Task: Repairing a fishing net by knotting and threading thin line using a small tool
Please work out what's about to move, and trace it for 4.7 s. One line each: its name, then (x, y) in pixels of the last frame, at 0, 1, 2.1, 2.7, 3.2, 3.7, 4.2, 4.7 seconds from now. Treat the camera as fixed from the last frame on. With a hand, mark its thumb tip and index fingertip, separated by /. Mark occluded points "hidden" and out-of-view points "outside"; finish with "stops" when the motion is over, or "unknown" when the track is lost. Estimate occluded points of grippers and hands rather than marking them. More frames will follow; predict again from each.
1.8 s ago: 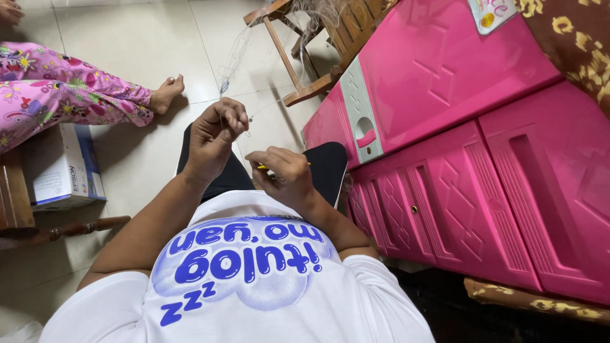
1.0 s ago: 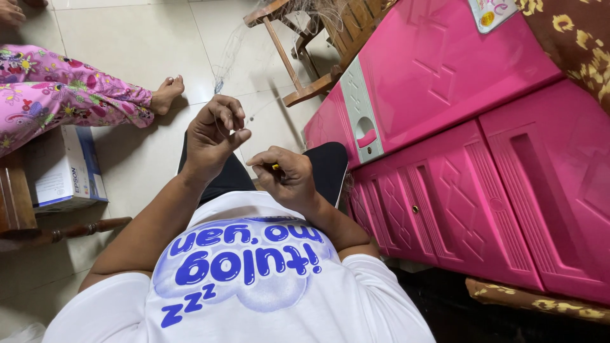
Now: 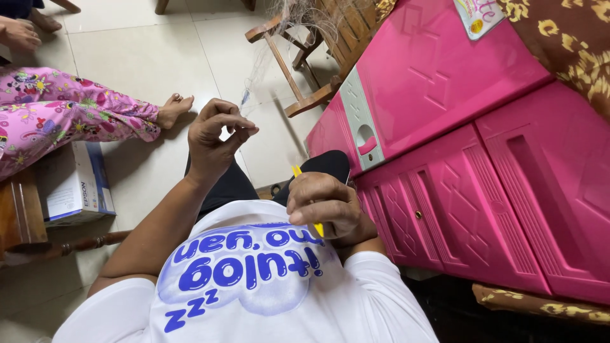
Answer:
yellow netting needle: (309, 202) (250, 114) (293, 147) (322, 135) (271, 171) (308, 181) (305, 173) (251, 124)
left hand: (258, 128)/(253, 123) (230, 110)/(232, 113) (233, 110)/(234, 111) (254, 120)/(254, 120) (258, 137)/(250, 109) (247, 126)/(238, 105) (244, 125)/(236, 106) (234, 130)/(232, 103)
right hand: (310, 219)/(290, 219) (252, 113)/(249, 108) (296, 149)/(288, 138) (278, 139)/(280, 137) (257, 160)/(250, 159) (316, 199)/(306, 197) (322, 206)/(316, 204) (258, 123)/(253, 117)

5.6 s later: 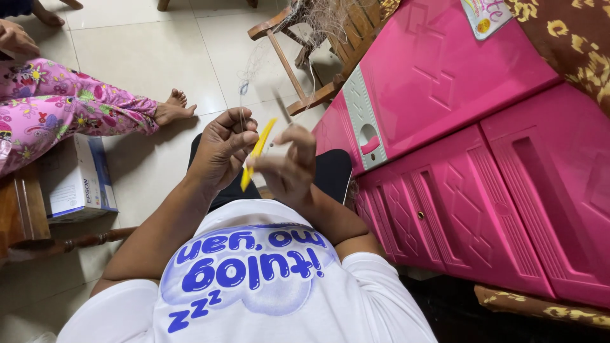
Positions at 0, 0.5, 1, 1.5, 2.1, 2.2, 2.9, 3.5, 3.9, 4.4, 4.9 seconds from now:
yellow netting needle: (257, 152) (306, 193) (363, 148) (343, 148) (280, 142) (282, 146) (288, 152) (295, 149) stops
thin clear fishing net line: (243, 124) (232, 125) (228, 123) (222, 130) (215, 132) (212, 126) (217, 115) (223, 115) (229, 116) (238, 123) (243, 120)
left hand: (252, 135)/(248, 113) (236, 124)/(229, 106) (223, 121)/(220, 103) (211, 118)/(211, 98) (184, 106)/(184, 81) (179, 97)/(181, 72) (187, 83)/(190, 60) (194, 86)/(195, 64) (200, 89)/(202, 66) (216, 108)/(199, 67) (217, 102)/(207, 76)
right hand: (253, 166)/(247, 160) (324, 220)/(331, 223) (391, 163)/(401, 163) (340, 151)/(340, 139) (257, 146)/(259, 139) (259, 147)/(260, 141) (269, 143)/(268, 142) (273, 140)/(272, 136) (281, 140)/(278, 136) (279, 142)/(274, 139) (280, 143)/(278, 160)

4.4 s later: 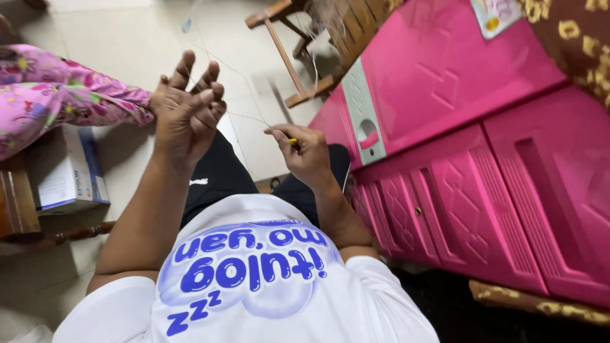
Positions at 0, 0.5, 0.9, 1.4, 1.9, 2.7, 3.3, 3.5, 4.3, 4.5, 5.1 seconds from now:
yellow netting needle: (293, 141) (294, 140) (297, 135) (294, 134) (290, 129) (292, 130) (293, 137) (294, 140) (269, 167) (269, 167) (266, 159)
thin clear fishing net line: (232, 114) (236, 111) (260, 119) (258, 126) (259, 129) (256, 128) (264, 122) (260, 119) (259, 123) stops
left hand: (208, 98)/(188, 53) (208, 91)/(198, 63) (247, 118)/(235, 107) (246, 112)/(234, 114) (243, 117)/(237, 121) (238, 117)/(228, 119) (260, 119)/(263, 116) (254, 114)/(256, 112) (257, 119)/(255, 121) stops
right hand: (274, 134)/(269, 131) (275, 135)/(273, 153) (279, 128)/(283, 151) (276, 129)/(264, 138) (271, 127)/(265, 138) (265, 133)/(265, 128) (265, 125)/(268, 118) (278, 138)/(293, 116) (266, 148)/(251, 141) (266, 148)/(251, 144) (265, 146)/(248, 146)

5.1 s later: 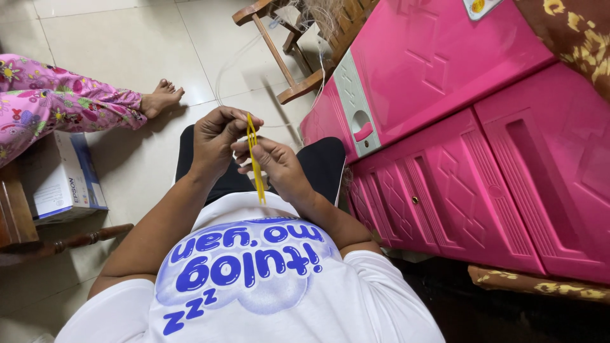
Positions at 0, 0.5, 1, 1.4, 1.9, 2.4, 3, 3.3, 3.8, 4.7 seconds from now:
yellow netting needle: (255, 158) (258, 138) (262, 139) (339, 101) (341, 167) (323, 170) (319, 185) (318, 188) (320, 149) (317, 166)
thin clear fishing net line: (244, 122) (247, 126) (256, 126) (269, 139) (298, 95) (326, 82) (330, 67) (297, 96) (269, 110) (296, 135)
left hand: (242, 119)/(242, 120) (252, 127)/(251, 126) (261, 128)/(259, 126) (261, 133)/(263, 134) (281, 84)/(284, 88) (310, 67)/(310, 66) (315, 57)/(327, 56) (272, 66)/(277, 63) (250, 96)/(250, 89) (266, 82)/(310, 95)
right hand: (253, 144)/(236, 146) (256, 135)/(251, 152) (270, 110)/(268, 115) (372, 92)/(362, 93) (342, 139)/(334, 135) (312, 169)/(302, 155) (312, 185)/(297, 175) (309, 190)/(294, 181) (302, 150)/(304, 120) (311, 142)/(298, 157)

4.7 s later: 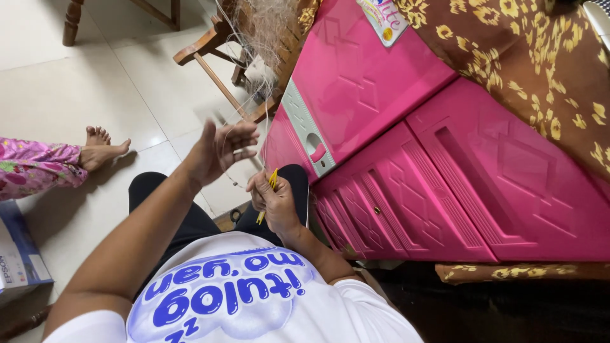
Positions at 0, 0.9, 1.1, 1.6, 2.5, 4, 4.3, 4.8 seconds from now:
yellow netting needle: (268, 195) (262, 166) (263, 173) (237, 214) (215, 188) (202, 177) stops
thin clear fishing net line: (243, 167) (177, 146) (168, 142) (167, 170) (115, 113) (163, 150) (164, 153) (168, 156)
left hand: (204, 119)/(253, 126) (123, 117)/(131, 114) (129, 117)/(123, 117) (114, 110)/(115, 111) (88, 93)/(80, 83) (131, 128)/(141, 129) (141, 129)/(149, 130) (133, 127)/(146, 137)
right hand: (258, 173)/(248, 189) (264, 139)/(250, 145) (266, 143)/(256, 135) (208, 207)/(204, 199) (182, 175)/(178, 144) (178, 164)/(187, 163) stops

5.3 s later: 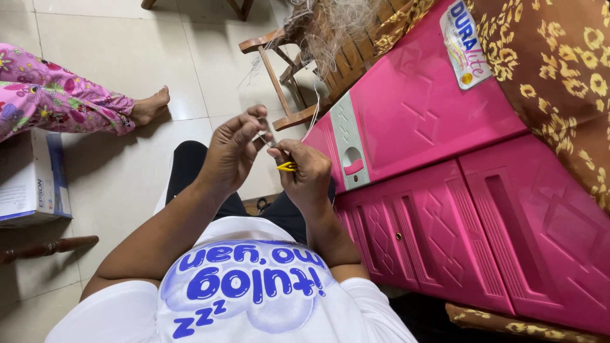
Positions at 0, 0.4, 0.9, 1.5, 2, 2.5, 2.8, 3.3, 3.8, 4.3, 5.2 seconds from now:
yellow netting needle: (287, 167) (288, 165) (328, 230) (356, 228) (368, 104) (376, 157) (379, 188) (378, 173) (377, 156) (373, 140) (387, 146)
thin clear fishing net line: (265, 139) (264, 140) (248, 124) (249, 124) (254, 138) (250, 130) (249, 125) (253, 132) (248, 136) (247, 140) (238, 141)
left hand: (254, 124)/(259, 128) (259, 127)/(262, 128) (235, 111)/(238, 112) (226, 112)/(232, 112) (225, 119)/(234, 123) (220, 120)/(228, 131) (240, 124)/(232, 116) (237, 124)/(233, 117) (224, 123)/(219, 116) (217, 123)/(215, 114) (223, 132)/(210, 124)
right hand: (270, 148)/(275, 149) (270, 146)/(273, 143) (292, 208)/(290, 205) (318, 205)/(316, 199) (349, 63)/(347, 56) (359, 106)/(348, 106) (360, 131)/(349, 135) (361, 120)/(352, 121) (360, 106)/(352, 109) (357, 98)/(352, 98) (362, 108)/(360, 107)

